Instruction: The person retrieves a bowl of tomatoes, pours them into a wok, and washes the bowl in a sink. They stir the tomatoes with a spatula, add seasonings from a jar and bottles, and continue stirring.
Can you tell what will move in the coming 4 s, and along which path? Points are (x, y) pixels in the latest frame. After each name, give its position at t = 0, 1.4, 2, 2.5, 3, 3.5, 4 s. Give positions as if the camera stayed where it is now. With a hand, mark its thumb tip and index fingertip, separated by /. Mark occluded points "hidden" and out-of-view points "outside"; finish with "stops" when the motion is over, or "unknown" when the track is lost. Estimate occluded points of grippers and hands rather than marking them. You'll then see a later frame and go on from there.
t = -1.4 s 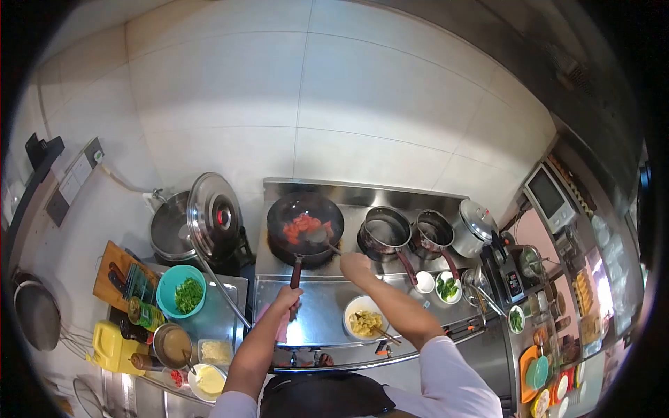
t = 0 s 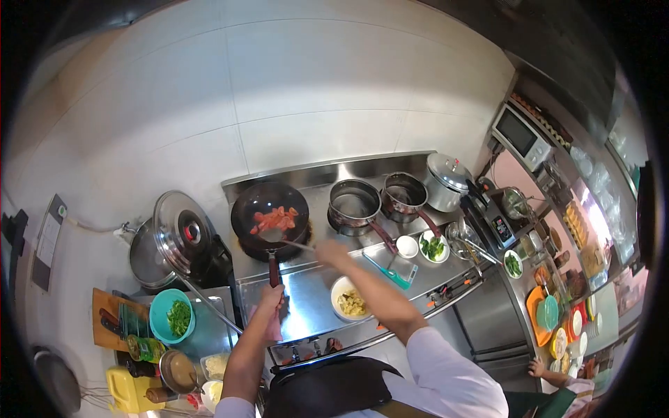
long metal spatula: (296, 245) (294, 222) (290, 218) (289, 223) (289, 221) (294, 224) (300, 216)
right hand: (318, 254)/(319, 254) (311, 208)/(315, 208) (312, 209)/(314, 209) (307, 214)/(312, 216) (311, 209)/(312, 207) (316, 206)/(317, 206) (319, 198)/(317, 198)

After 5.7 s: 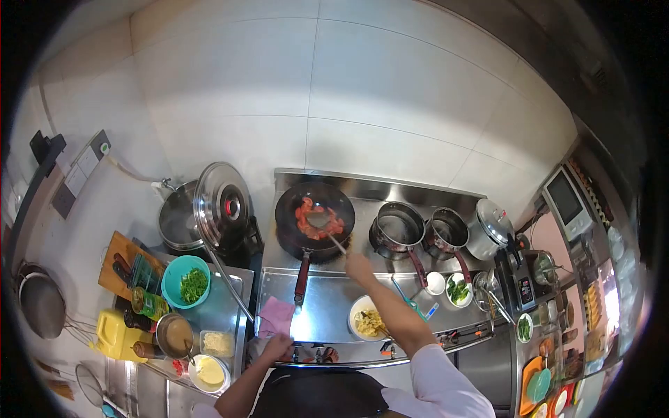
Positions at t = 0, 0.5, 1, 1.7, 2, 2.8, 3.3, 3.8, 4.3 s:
long metal spatula: (334, 240) (337, 249) (329, 244) (341, 247) (323, 256) (339, 251) (332, 243) (333, 244) (325, 236)
left hand: (293, 339)/(290, 345) (286, 382)/(290, 377) (283, 379)/(284, 374) (273, 368)/(274, 366) (278, 363)/(279, 361) (279, 365)/(280, 362) (282, 365)/(282, 363) (278, 367)/(279, 365) (281, 362)/(282, 360)
right hand: (350, 261)/(351, 260) (358, 264)/(360, 264) (347, 262)/(347, 261) (358, 267)/(358, 264) (339, 278)/(339, 278) (340, 270)/(341, 276) (343, 261)/(341, 264) (348, 262)/(346, 265) (341, 253)/(342, 251)

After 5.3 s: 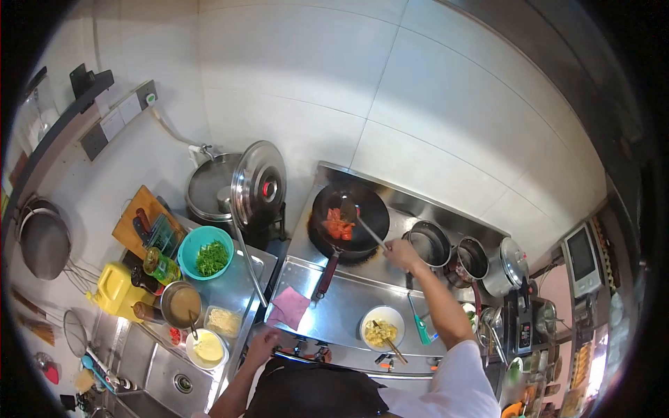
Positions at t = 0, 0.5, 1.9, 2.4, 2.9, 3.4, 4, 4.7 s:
long metal spatula: (369, 230) (371, 250) (350, 265) stops
clear jar of white seasoning: (42, 111) (44, 110) (300, 345) (318, 354) (312, 349) (308, 336) (314, 316) (326, 285)
round black jar lid: hidden hidden (324, 340) (349, 351) (364, 336) (368, 327) stops
small metal spoon: hidden hidden hidden hidden (334, 347) (330, 327) (333, 305) (360, 275)
right hand: (386, 253)/(388, 251) (382, 278)/(382, 267) (347, 335)/(351, 330) (340, 366)/(340, 340) (359, 354)/(360, 328) (355, 323)/(354, 319) (341, 304)/(341, 303) (375, 267)/(372, 270)

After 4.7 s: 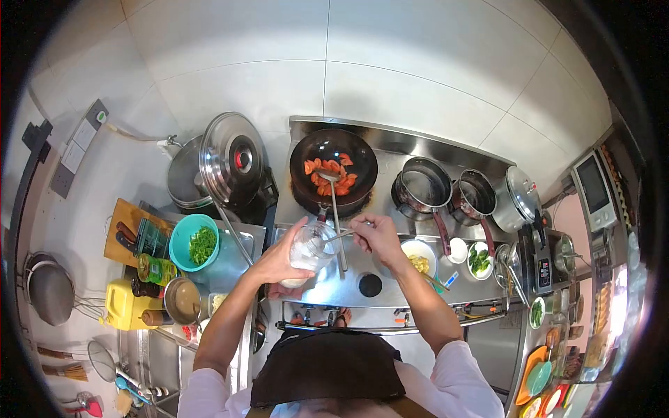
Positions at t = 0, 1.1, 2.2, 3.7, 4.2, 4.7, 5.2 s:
long metal spatula: (337, 218) (337, 218) (337, 218) (337, 218) (337, 218) (360, 218) (339, 195)
clear jar of white seasoning: (309, 251) (313, 217) (289, 235) (326, 325) (306, 301) hidden hidden
round black jar lid: (370, 285) (370, 285) (370, 285) (352, 312) (312, 288) hidden hidden
small metal spoon: (339, 236) (349, 188) (347, 170) hidden hidden hidden hidden
left hand: (311, 276)/(305, 219) (322, 233)/(299, 185) (300, 253)/(269, 210) (334, 341)/(344, 297) (309, 321)/(295, 273) unknown
right hand: (354, 224)/(352, 227) (379, 184)/(376, 187) (376, 168)/(374, 171) (351, 326)/(348, 298) (341, 263)/(356, 262) (383, 247)/(384, 242) (358, 224)/(359, 218)

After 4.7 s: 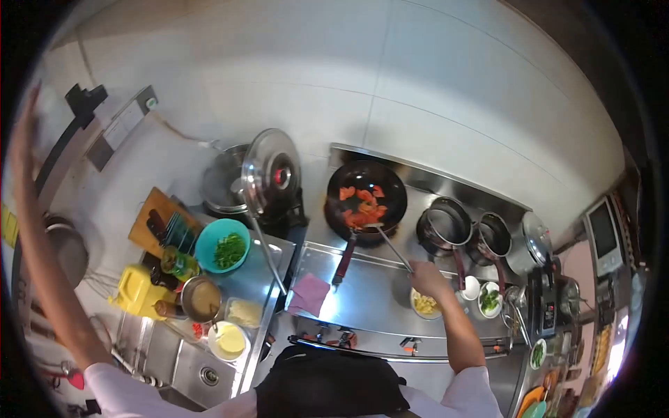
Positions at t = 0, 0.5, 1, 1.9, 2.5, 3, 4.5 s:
long metal spatula: (391, 246) (372, 223) (385, 230) (382, 210) (385, 206) (383, 207) (385, 224)
long-handled steel ladle: (261, 238) (261, 238) (261, 238) (261, 238) (261, 238) (261, 238) (235, 210)
right hand: (409, 274)/(410, 270) (388, 251)/(388, 246) (412, 256)/(411, 251) (406, 226)/(405, 226) (412, 221)/(411, 223) (408, 227)/(409, 221) (401, 270)/(404, 257)

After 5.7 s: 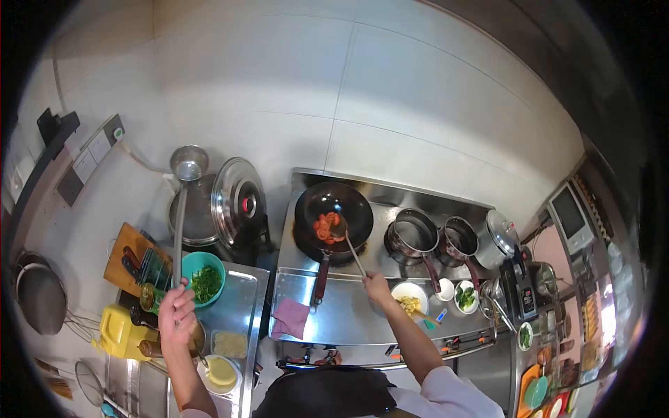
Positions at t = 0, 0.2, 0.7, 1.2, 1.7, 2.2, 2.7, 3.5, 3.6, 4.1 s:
long metal spatula: (353, 252) (358, 240) (355, 255) (359, 251) (357, 241) (364, 244) (356, 255) (373, 249) (375, 245) (362, 243)
long-handled steel ladle: (181, 214) (228, 216) (316, 249) (316, 231) (204, 216) (216, 249) (234, 262) (231, 268) stops
left hand: (179, 286)/(183, 282) (213, 294)/(218, 289) (308, 306)/(306, 304) (295, 303)/(288, 294) (239, 276)/(236, 278) (238, 276)/(243, 281) (259, 293)/(258, 297) (256, 317)/(239, 302) (259, 313)/(245, 299) (320, 306)/(317, 300)
right hand: (364, 276)/(365, 273) (362, 269)/(363, 266) (364, 270)/(365, 276) (369, 262)/(370, 270) (374, 276)/(372, 262) (376, 279)/(379, 266) (376, 281)/(376, 272) (394, 268)/(391, 259) (399, 263)/(396, 257) (383, 260)/(380, 262)

